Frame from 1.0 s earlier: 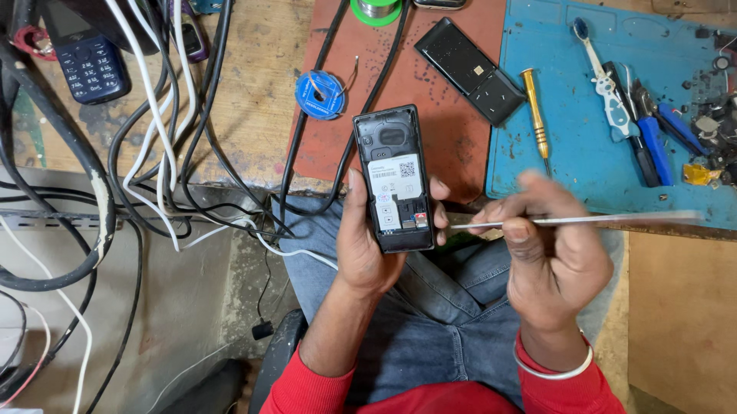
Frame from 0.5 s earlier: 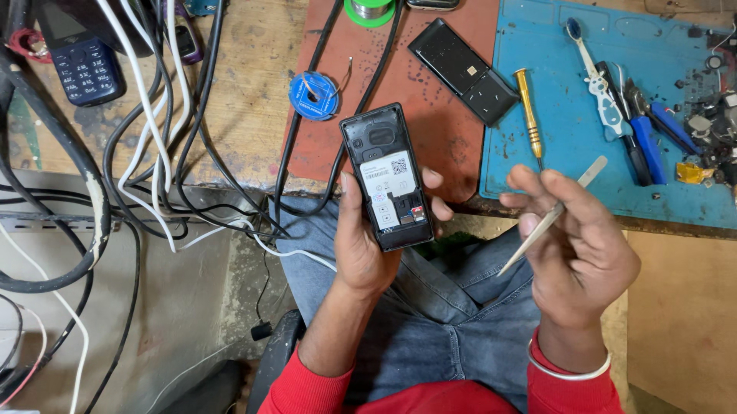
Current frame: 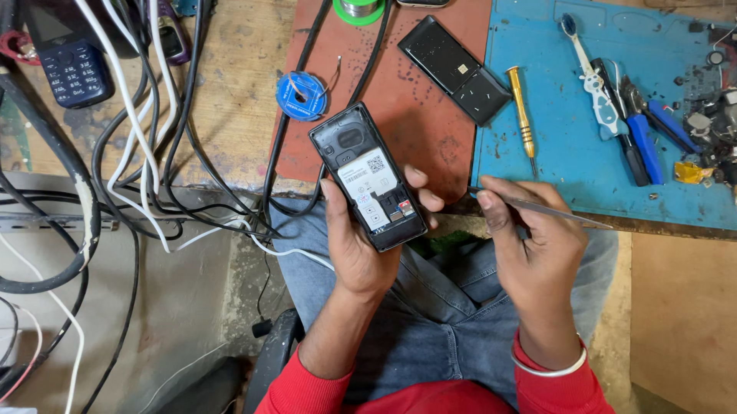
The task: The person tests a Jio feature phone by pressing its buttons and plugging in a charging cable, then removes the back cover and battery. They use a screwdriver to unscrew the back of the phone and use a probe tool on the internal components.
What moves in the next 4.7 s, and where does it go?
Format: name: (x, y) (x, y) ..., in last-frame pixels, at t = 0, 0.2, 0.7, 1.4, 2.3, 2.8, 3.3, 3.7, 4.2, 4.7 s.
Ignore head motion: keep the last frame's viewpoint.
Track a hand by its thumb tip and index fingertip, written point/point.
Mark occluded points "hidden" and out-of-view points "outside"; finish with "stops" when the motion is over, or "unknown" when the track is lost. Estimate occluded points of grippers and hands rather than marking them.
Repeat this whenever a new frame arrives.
black feature phone with open back: (368, 177) (367, 166) (348, 170) (356, 182) (353, 186) (368, 182) (388, 201) (390, 206) (393, 212) (390, 206)
metal tweezers: (539, 208) (547, 240) (521, 206) (520, 230) (487, 243) (521, 166) (493, 224) (448, 246) (473, 237) (505, 147)
left hand: (317, 187)/(394, 162) (324, 178)/(393, 148) (259, 180)/(368, 145) (268, 200)/(371, 154) (273, 218)/(374, 159) (283, 175)/(361, 117) (303, 186)/(357, 140) (314, 194)/(375, 137) (323, 199)/(384, 144) (307, 172)/(388, 132)
right hand: (485, 198)/(491, 180) (493, 215)/(501, 191) (456, 196)/(467, 178) (460, 207)/(465, 197) (439, 206)/(445, 191) (465, 191)/(460, 180) (420, 200)/(433, 175) (404, 204)/(413, 182) (417, 201)/(416, 179) (463, 152)/(453, 141)

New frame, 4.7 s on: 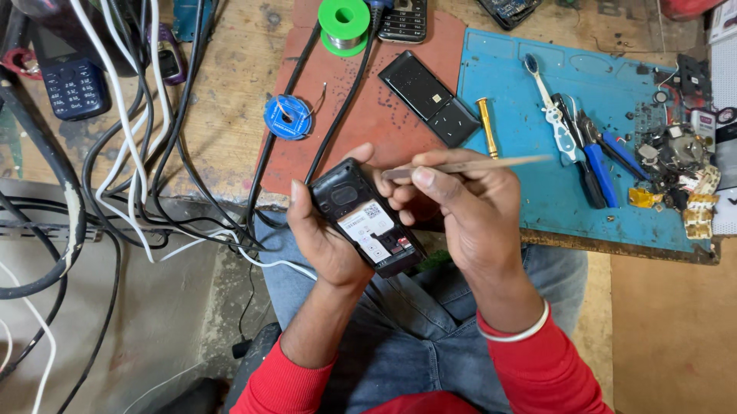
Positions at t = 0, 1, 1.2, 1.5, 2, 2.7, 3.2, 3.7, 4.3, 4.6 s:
black feature phone with open back: (365, 219) (325, 166) (310, 181) (312, 186) (310, 188) (329, 183) (336, 189) (333, 188) (344, 188) (343, 184)
metal tweezers: (466, 167) (549, 168) (478, 222) (447, 240) (430, 247) (497, 181) (435, 199) (410, 222) (430, 127) (512, 150)
left hand: (288, 185)/(365, 151) (298, 187)/(356, 134) (251, 191)/(340, 160) (247, 194)/(344, 163) (259, 209)/(344, 170) (263, 188)/(359, 159) (287, 195)/(313, 130) (274, 184)/(306, 125) (286, 183)/(353, 140) (286, 179)/(362, 151)
right hand: (429, 170)/(422, 160) (471, 149)/(483, 129) (417, 209)/(425, 192) (391, 219)/(400, 203) (389, 216)/(391, 198) (427, 182)/(429, 171) (368, 178)/(374, 152) (355, 182)/(362, 165) (399, 137)/(394, 127) (438, 171)/(424, 150)

